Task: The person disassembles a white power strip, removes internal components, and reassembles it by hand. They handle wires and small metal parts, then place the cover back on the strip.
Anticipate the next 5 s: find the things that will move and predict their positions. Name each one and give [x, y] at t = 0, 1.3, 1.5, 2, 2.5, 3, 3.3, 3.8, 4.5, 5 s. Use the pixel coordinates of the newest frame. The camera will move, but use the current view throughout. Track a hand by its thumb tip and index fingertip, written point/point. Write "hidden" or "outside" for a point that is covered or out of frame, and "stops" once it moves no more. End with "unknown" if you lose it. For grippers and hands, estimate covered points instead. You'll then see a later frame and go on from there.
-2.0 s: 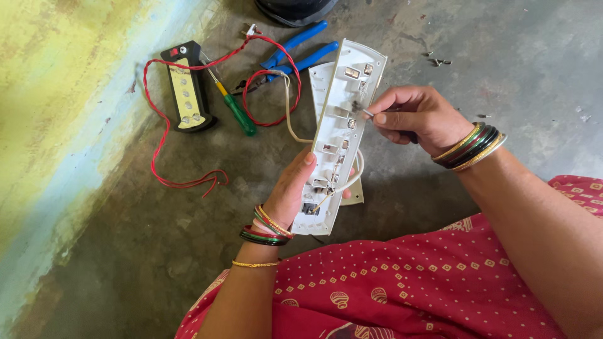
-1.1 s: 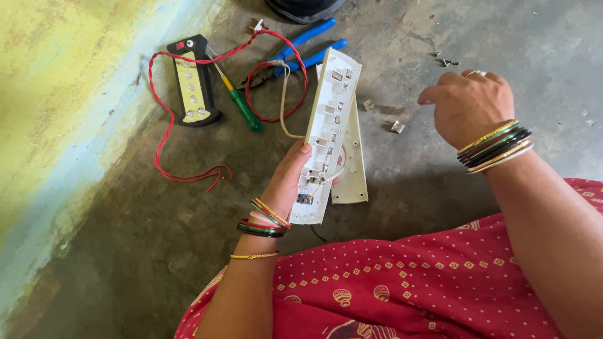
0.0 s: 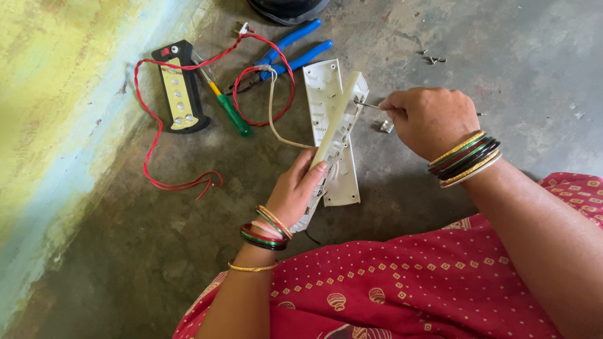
white power strip socket housing: [330, 151] [339, 154] [335, 149] [329, 147] [311, 136] [307, 136] [310, 135] [313, 137] [307, 137] [302, 136]
purple-handled screwdriver: [382, 108] [391, 107] [387, 102] [403, 105] [448, 93] [416, 97] [359, 138] [350, 141] [343, 159] [347, 159]
white wiring with metal contacts: [334, 165] [341, 168] [340, 166] [335, 161] [319, 153] [317, 152] [321, 151] [325, 155] [321, 157] [318, 158]
small metal contact clip: [357, 101] [365, 99] [362, 89] [370, 78] [396, 102] [383, 101] stops
left hand: [324, 163]/[325, 152] [325, 164]/[333, 152] [316, 159]/[334, 154] [305, 154]/[330, 147] [288, 144]/[313, 137] [286, 143]/[312, 136] [295, 151]/[313, 136] [315, 163]/[311, 139] [316, 167]/[303, 133] [307, 161]/[304, 140]
right hand: [390, 108]/[387, 108] [386, 108]/[378, 99] [387, 102]/[379, 96] [392, 93]/[384, 88] [432, 98]/[407, 100] [398, 105]/[396, 96] [340, 153]/[343, 149] [336, 159]/[342, 158] [334, 178]/[338, 175] [335, 176]/[330, 174]

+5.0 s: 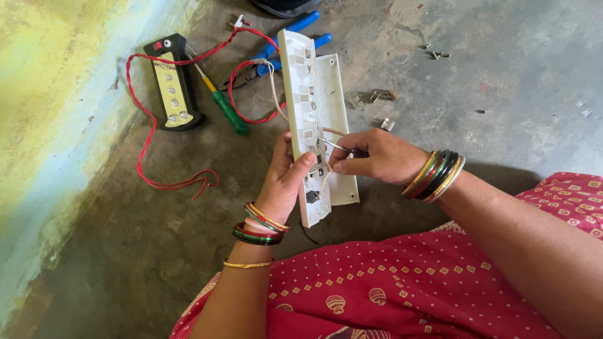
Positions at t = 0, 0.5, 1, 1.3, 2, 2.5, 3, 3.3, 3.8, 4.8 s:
white power strip socket housing: [305, 128] [298, 128] [315, 134] [319, 134] [316, 128] [316, 124] [294, 116] [299, 113] [321, 121] [326, 121]
purple-handled screwdriver: [351, 152] [348, 146] [373, 130] [349, 153] [345, 154] [360, 156] [353, 154] [350, 153] [343, 151] [362, 118]
white wiring with metal contacts: [321, 151] [322, 145] [336, 146] [326, 144] [333, 145] [337, 142] [332, 140] [333, 146] [329, 159] [339, 150]
left hand: [310, 154]/[307, 132] [288, 142]/[300, 122] [299, 147]/[320, 132] [303, 149]/[323, 129] [301, 146]/[320, 128] [299, 145]/[319, 127] [289, 145]/[297, 120] [299, 148]/[299, 118] [320, 164]/[314, 127] [315, 163]/[317, 130]
right hand: [338, 169]/[333, 167] [352, 148]/[350, 143] [345, 137]/[347, 116] [342, 162]/[331, 132] [336, 173]/[341, 167] [345, 158]/[354, 166] [351, 126]/[353, 123] [377, 121]/[377, 118] [333, 161]/[332, 152] [343, 126]/[344, 132]

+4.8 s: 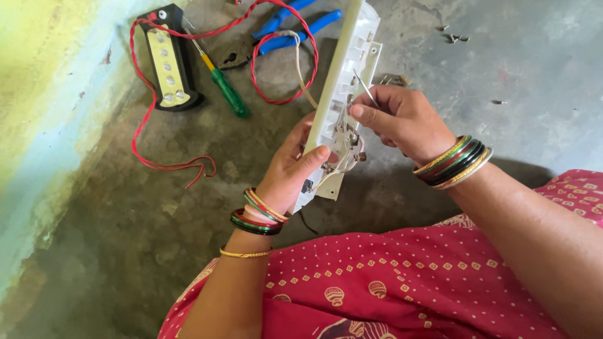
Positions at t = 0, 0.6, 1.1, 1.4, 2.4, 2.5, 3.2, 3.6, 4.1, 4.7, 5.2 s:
white power strip socket housing: [337, 105] [323, 107] [354, 120] [304, 103] [296, 92] [283, 85] [178, 93] [240, 109] [228, 101] [250, 108] [281, 135]
purple-handled screwdriver: [375, 104] [386, 107] [413, 90] [419, 77] [398, 100] [410, 90] [393, 95] [409, 97] [407, 95] [348, 160] [348, 160]
white wiring with metal contacts: [350, 137] [348, 127] [371, 131] [369, 115] [344, 117] [343, 115] [362, 104] [384, 69] [380, 51] [356, 93] [358, 100]
left hand: [324, 150]/[327, 115] [316, 143]/[316, 116] [338, 159]/[336, 123] [302, 129]/[300, 104] [289, 129]/[296, 100] [279, 126]/[285, 96] [273, 123]/[233, 83] [250, 116]/[207, 75] [235, 112]/[191, 75] [239, 116]/[223, 97] [225, 134]/[251, 112]
right hand: [355, 111]/[355, 119] [367, 108]/[367, 111] [383, 87]/[391, 92] [401, 78]/[407, 78] [373, 100]/[377, 70] [384, 92]/[386, 60] [388, 93]/[378, 83] [390, 80]/[376, 65] [388, 100]/[396, 93] [364, 115]/[375, 56] [346, 111]/[358, 78]

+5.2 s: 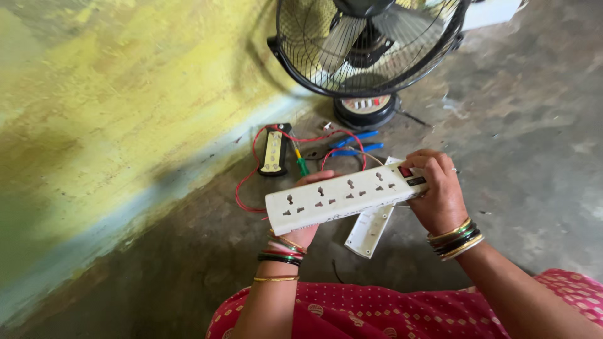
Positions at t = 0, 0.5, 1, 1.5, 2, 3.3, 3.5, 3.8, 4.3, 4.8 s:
white power strip socket housing: [345, 196] [340, 181] [325, 181] [324, 175] [343, 177] [317, 195] [293, 181] [285, 181] stops
white wiring with metal contacts: [404, 184] [405, 189] [396, 191] [390, 188] [384, 177] [381, 172] [360, 153] [347, 149] [351, 145] [367, 125]
left hand: [306, 188]/[326, 176] [281, 185]/[294, 174] [269, 186]/[265, 168] [276, 174]/[261, 159] [324, 206]/[301, 182] [307, 210]/[310, 206] [290, 206]/[295, 205] [281, 209]/[288, 201] [274, 208]/[285, 200] [276, 203]/[276, 194]
right hand: [396, 188]/[409, 165] [397, 165]/[416, 127] [394, 163]/[388, 134] [399, 146]/[391, 139] [395, 143]/[385, 131] [381, 176]/[381, 135] [385, 176]/[385, 137] [383, 179]/[382, 143] [378, 173]/[373, 162] [437, 127]/[434, 122]

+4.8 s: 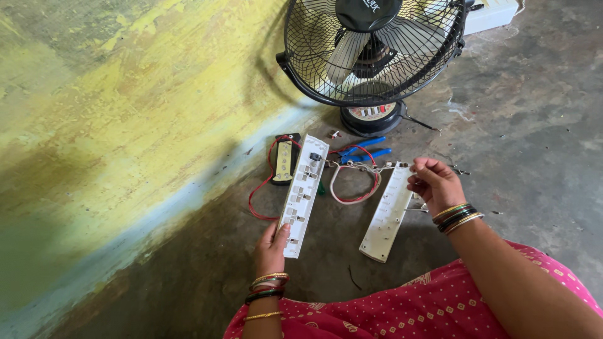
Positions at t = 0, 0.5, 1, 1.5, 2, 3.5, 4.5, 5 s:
white power strip socket housing: [302, 196] [308, 202] [314, 215] [316, 222] [329, 228] stops
white power strip back cover: [389, 212] [389, 212] [389, 212] [389, 212] [389, 212] [408, 211] stops
white wiring with metal contacts: [363, 169] [369, 173] [370, 186] [371, 191] [367, 192] [309, 223] [328, 223] [331, 225]
left hand: [285, 226]/[285, 219] [289, 228]/[287, 225] [292, 232]/[290, 235] [294, 243]/[289, 240] [317, 241]/[311, 228] [267, 236]/[265, 233] [309, 250]/[310, 236] [310, 239]/[314, 241]
right hand: [421, 166]/[419, 162] [423, 167]/[422, 159] [417, 167]/[415, 168] [410, 177]/[409, 173] [391, 191]/[384, 181] [389, 225]/[385, 220] [360, 225]/[348, 200] [358, 230]/[346, 212]

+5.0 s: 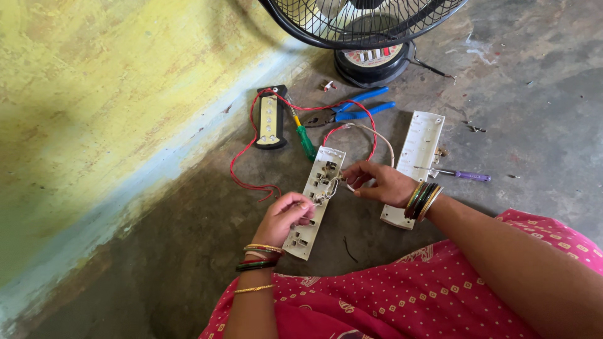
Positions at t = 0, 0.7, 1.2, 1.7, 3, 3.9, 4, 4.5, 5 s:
white power strip socket housing: [315, 203] [315, 203] [315, 203] [315, 203] [315, 203] [330, 211] [334, 205] [333, 201] [330, 222]
white wiring with metal contacts: [328, 188] [340, 197] [337, 196] [331, 194] [315, 187] [314, 189] [312, 187] [315, 187] [319, 208]
left hand: [304, 205]/[310, 206] [328, 211]/[321, 202] [319, 196]/[321, 198] [306, 197]/[307, 201] [278, 189]/[285, 196] [273, 189]/[276, 190] [267, 188]/[269, 191] [265, 191]/[268, 194] [287, 203]/[288, 207]
right hand: [358, 193]/[345, 173] [357, 197]/[353, 187] [354, 200]/[353, 190] [360, 183]/[361, 178] [366, 198]/[362, 191] [366, 174]/[369, 173] [371, 168]/[375, 167] [382, 166]/[378, 167] [373, 203]/[372, 205]

